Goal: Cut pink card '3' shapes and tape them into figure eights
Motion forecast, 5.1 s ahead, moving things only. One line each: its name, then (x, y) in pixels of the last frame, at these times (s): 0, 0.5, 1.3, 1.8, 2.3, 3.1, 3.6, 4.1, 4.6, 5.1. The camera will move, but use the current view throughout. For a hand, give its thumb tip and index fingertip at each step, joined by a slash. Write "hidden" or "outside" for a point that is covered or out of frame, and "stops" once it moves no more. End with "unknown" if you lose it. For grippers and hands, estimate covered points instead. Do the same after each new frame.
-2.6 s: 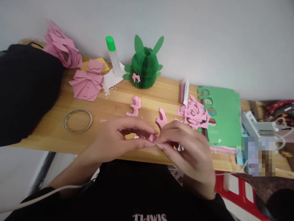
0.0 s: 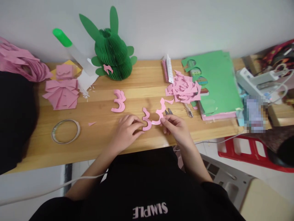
thick pink card '3' shape: (147, 120) (144, 118) (142, 117) (145, 109) (148, 107) (149, 110) (148, 111) (148, 108) (142, 91) (147, 79)
thin pink card '3' shape: (160, 112) (160, 110) (153, 112) (161, 110) (168, 107) (163, 110) (162, 111) (160, 109) (151, 93) (152, 83)
left hand: (143, 128)/(145, 126) (140, 128)/(139, 125) (141, 126)/(138, 124) (142, 126)/(141, 120) (148, 134)/(151, 122) (153, 140)/(157, 128) (154, 141)/(158, 129) (152, 137)/(156, 128) (144, 116)/(147, 107) (145, 102)/(147, 92)
right hand: (160, 118)/(162, 123) (160, 117)/(160, 122) (155, 117)/(154, 119) (159, 119)/(159, 118) (166, 120)/(164, 118) (161, 122)/(160, 122) (160, 122)/(160, 122) (158, 121)/(159, 121) (151, 102)/(152, 105) (154, 90)/(154, 91)

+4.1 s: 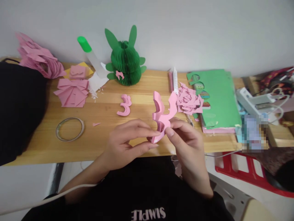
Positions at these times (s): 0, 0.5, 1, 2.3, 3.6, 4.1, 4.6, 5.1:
thick pink card '3' shape: (158, 117) (153, 100) (157, 89) (163, 95) (166, 104) stops
thin pink card '3' shape: (166, 118) (159, 101) (162, 90) (166, 96) (168, 104) stops
left hand: (159, 144)/(164, 137) (152, 124)/(156, 116) (153, 110)/(156, 102) (159, 110)/(161, 117) (165, 110)/(171, 102) (163, 108)/(172, 104) (163, 113)/(168, 103) (162, 109)/(168, 103)
right hand: (165, 130)/(167, 130) (160, 111)/(160, 114) (163, 100)/(162, 101) (165, 103)/(167, 103) (170, 109)/(173, 112) stops

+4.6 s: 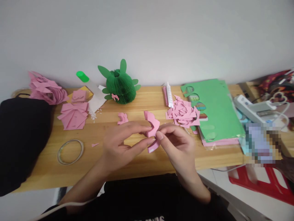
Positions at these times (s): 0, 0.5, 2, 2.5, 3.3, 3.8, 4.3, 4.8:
thick pink card '3' shape: (153, 131) (153, 131) (152, 127) (152, 128) (153, 129) (154, 134) (156, 146) (157, 148)
thin pink card '3' shape: (154, 131) (154, 131) (153, 127) (153, 128) (154, 129) (155, 134) (157, 146) (159, 148)
left hand: (151, 139)/(154, 132) (150, 135)/(153, 132) (148, 128)/(143, 117) (147, 129)/(142, 116) (149, 131)/(150, 123) (149, 134)/(147, 122) (154, 135)/(156, 122) (157, 139)/(160, 130)
right hand: (157, 134)/(159, 138) (158, 134)/(159, 138) (157, 133)/(155, 132) (158, 133)/(156, 134) (155, 126)/(151, 121) (156, 124)/(156, 127) (157, 131)/(160, 132) (157, 134)/(162, 136)

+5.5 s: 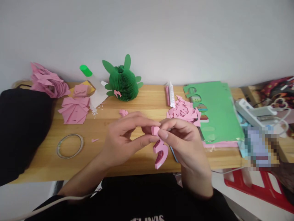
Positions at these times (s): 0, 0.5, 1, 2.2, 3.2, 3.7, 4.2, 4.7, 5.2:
thick pink card '3' shape: (159, 146) (159, 145) (156, 138) (153, 126) (157, 121) (157, 123) (156, 124) (152, 126) (147, 131)
thin pink card '3' shape: (161, 146) (160, 145) (157, 138) (154, 127) hidden hidden hidden hidden hidden
left hand: (159, 138)/(164, 127) (156, 132)/(159, 129) (149, 125)/(155, 127) (154, 116)/(150, 120) (160, 126)/(157, 122) (158, 131)/(158, 123) (154, 131)/(155, 121) (151, 126)/(150, 125) (132, 130)/(133, 129)
right hand: (156, 132)/(163, 134) (156, 133)/(161, 134) (153, 133)/(156, 130) (153, 134)/(150, 142) (153, 136)/(153, 135) (159, 138)/(156, 137) (161, 136)/(154, 137) (158, 132)/(151, 139) (146, 135)/(147, 138)

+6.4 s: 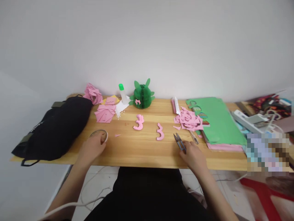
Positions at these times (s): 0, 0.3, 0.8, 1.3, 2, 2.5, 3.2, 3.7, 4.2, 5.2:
thin roll of tape: (99, 136) (116, 136) (163, 134) (169, 126) (165, 127) (164, 127) (164, 127) (107, 127) (100, 130) (100, 130)
blue-handled thread snips: (180, 144) (180, 145) (179, 132) (181, 123) (178, 127) (177, 126) (177, 126) (173, 128) (166, 131) (172, 125)
small white piece of tape: hidden hidden hidden hidden (167, 120) (167, 121) (166, 122) (163, 123) (155, 128) (165, 113)
right hand: (185, 150)/(182, 145) (183, 150)/(182, 147) (168, 135)/(165, 139) (169, 127)/(167, 131) (176, 127)/(171, 131) (175, 125)/(171, 130) (174, 125)/(171, 130) (171, 129)/(167, 129) (165, 133)/(163, 129) (174, 123)/(170, 131)

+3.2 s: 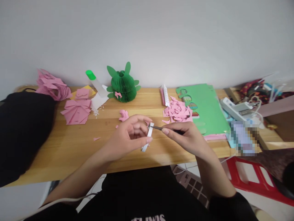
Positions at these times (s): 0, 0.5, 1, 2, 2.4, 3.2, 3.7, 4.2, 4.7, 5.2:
thin roll of tape: (147, 136) (78, 133) (68, 137) stops
blue-handled thread snips: (164, 130) (160, 131) (152, 138) (158, 129) (158, 129) (158, 129) (158, 130) (156, 132) (161, 139) (162, 140)
small white piece of tape: (152, 125) (148, 125) (138, 134) (150, 115) (154, 117) (153, 117) (153, 117) (144, 111) (154, 115) (156, 118)
small white piece of tape: hidden hidden hidden hidden hidden hidden hidden (151, 122) (151, 130) (151, 131)
left hand: (153, 140)/(151, 124) (90, 138)/(89, 128) (127, 132)/(128, 135) (148, 117)/(147, 118) (153, 118)/(153, 120) (152, 118)/(152, 120) (152, 118)/(151, 120) (144, 113)/(143, 114) (153, 127)/(154, 118) (153, 130)/(154, 121)
right hand: (161, 130)/(158, 134) (157, 134)/(153, 131) (150, 142)/(148, 133) (160, 129)/(156, 136) (160, 127)/(155, 136) (159, 126)/(155, 136) (159, 126)/(156, 138) (155, 136)/(156, 140) (156, 142)/(160, 142) (158, 144)/(162, 142)

